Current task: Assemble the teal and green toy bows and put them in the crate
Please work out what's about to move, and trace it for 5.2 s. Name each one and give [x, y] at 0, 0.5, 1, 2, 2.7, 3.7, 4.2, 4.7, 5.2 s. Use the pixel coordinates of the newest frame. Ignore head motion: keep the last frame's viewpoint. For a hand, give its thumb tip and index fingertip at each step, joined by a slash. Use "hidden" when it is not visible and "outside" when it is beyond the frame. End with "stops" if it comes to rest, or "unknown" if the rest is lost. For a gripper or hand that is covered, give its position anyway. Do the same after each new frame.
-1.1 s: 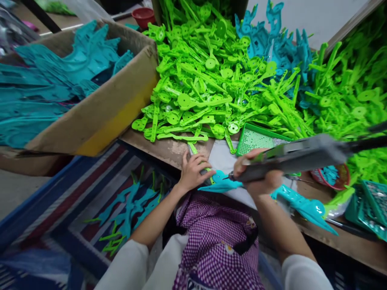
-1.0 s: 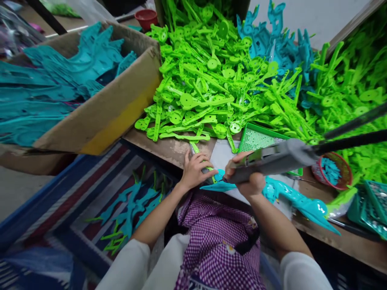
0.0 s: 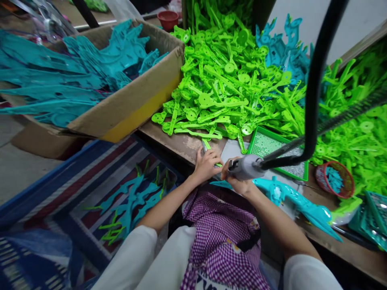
grey electric screwdriver: [310, 159] [317, 161] [342, 78] stops
teal and green toy bow: [275, 192] [283, 195] [279, 194] [290, 207] [279, 193] [263, 176] [254, 177] [260, 171] [245, 156]
left hand: [221, 164]/[222, 167] [218, 161]/[218, 156] [212, 170]/[212, 163] [215, 177]/[216, 174] [210, 169]/[205, 159] [208, 148]/[200, 138] [198, 151]/[193, 143] [194, 143]/[185, 147] [198, 135]/[190, 136]

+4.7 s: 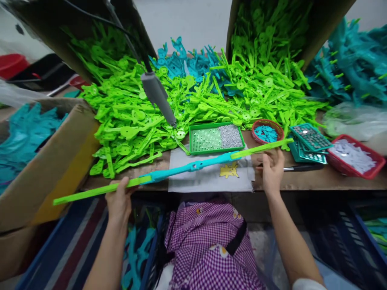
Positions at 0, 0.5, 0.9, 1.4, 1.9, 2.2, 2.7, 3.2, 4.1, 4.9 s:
teal and green toy bow: [195, 166] [194, 158] [195, 157] [194, 156] [194, 156] [195, 156] [196, 174] [198, 180] [186, 189] [187, 188]
small black-handled hammer: [293, 168] [293, 168] [293, 168] [293, 168] [293, 168] [293, 168] [293, 168] [293, 168] [297, 177] [254, 188]
left hand: [129, 177]/[125, 184] [133, 167]/[130, 171] [136, 163]/[127, 166] [136, 163]/[127, 165] [137, 163]/[127, 166] [137, 163]/[126, 165] [134, 184]/[128, 185] [187, 207]/[191, 196] [171, 200]/[186, 190] [172, 198]/[190, 190]
right hand: [261, 156]/[266, 150] [242, 167]/[242, 170] [220, 159]/[220, 162] [218, 156]/[218, 159] [218, 154]/[217, 157] [216, 153]/[217, 156] [228, 170]/[226, 161] [228, 183]/[227, 169] [285, 176]/[287, 171] [248, 188]/[246, 177]

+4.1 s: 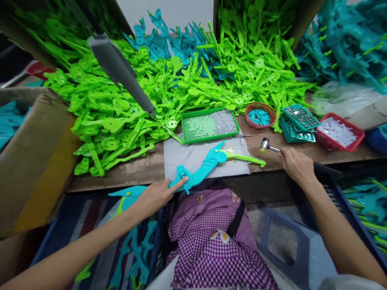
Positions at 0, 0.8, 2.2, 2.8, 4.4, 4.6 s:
teal and green toy bow: [183, 179] [184, 178] [219, 156] [216, 159] [203, 147] [209, 144]
small black-handled hammer: [290, 156] [251, 170] [243, 180] [192, 175] [214, 87] [213, 80]
left hand: [169, 191]/[184, 180] [170, 189]/[187, 179] [211, 170]/[217, 157] [146, 194]/[147, 192] [108, 178]/[108, 185] [106, 174]/[106, 181]
right hand: [279, 157]/[280, 153] [245, 171]/[243, 161] [243, 187]/[242, 176] [192, 178]/[187, 167] [218, 75]/[222, 75] [213, 79]/[214, 80]

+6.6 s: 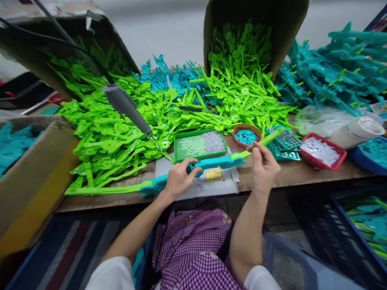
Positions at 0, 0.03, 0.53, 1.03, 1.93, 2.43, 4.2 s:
teal and green toy bow: [197, 167] [195, 169] [179, 183] [190, 184] [193, 184] [207, 179] [98, 287]
left hand: [198, 168]/[196, 162] [196, 167]/[194, 161] [183, 169]/[188, 172] [140, 200]/[142, 187] [132, 192]/[131, 178] [206, 183]/[209, 176] outside/[94, 274]
right hand: [256, 154]/[254, 145] [253, 158]/[252, 148] [237, 181]/[225, 175] unknown

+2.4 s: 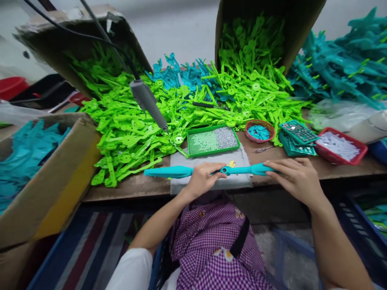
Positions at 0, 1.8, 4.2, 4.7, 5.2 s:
teal and green toy bow: [225, 170] outside outside outside outside
left hand: [224, 174]/[227, 167] [133, 272]/[120, 255] [106, 276]/[94, 269] [135, 257]/[132, 255] outside
right hand: [268, 174]/[263, 164] [162, 251]/[171, 239] [151, 259]/[157, 253] [150, 260]/[154, 256] [166, 241]/[167, 239]

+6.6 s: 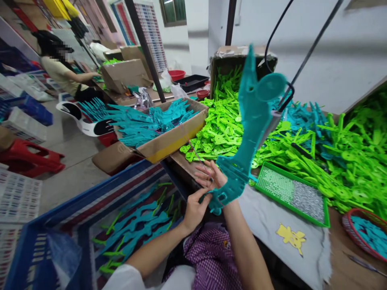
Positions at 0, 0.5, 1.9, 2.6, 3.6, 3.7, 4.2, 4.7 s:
teal bow body half shell: [242, 157] [248, 178] [308, 182] [313, 186] [309, 183] stops
left hand: [211, 194]/[215, 191] [212, 204]/[216, 204] [285, 207]/[282, 203] [284, 209]/[286, 207] [281, 208]/[285, 207] [281, 209]/[286, 208] [281, 207]/[282, 205] [283, 208]/[284, 205]
right hand: [209, 163]/[202, 163] [227, 168]/[224, 165] outside [299, 205]/[294, 203] [306, 202]/[306, 208] [307, 204]/[307, 209] [316, 220]/[313, 213] outside

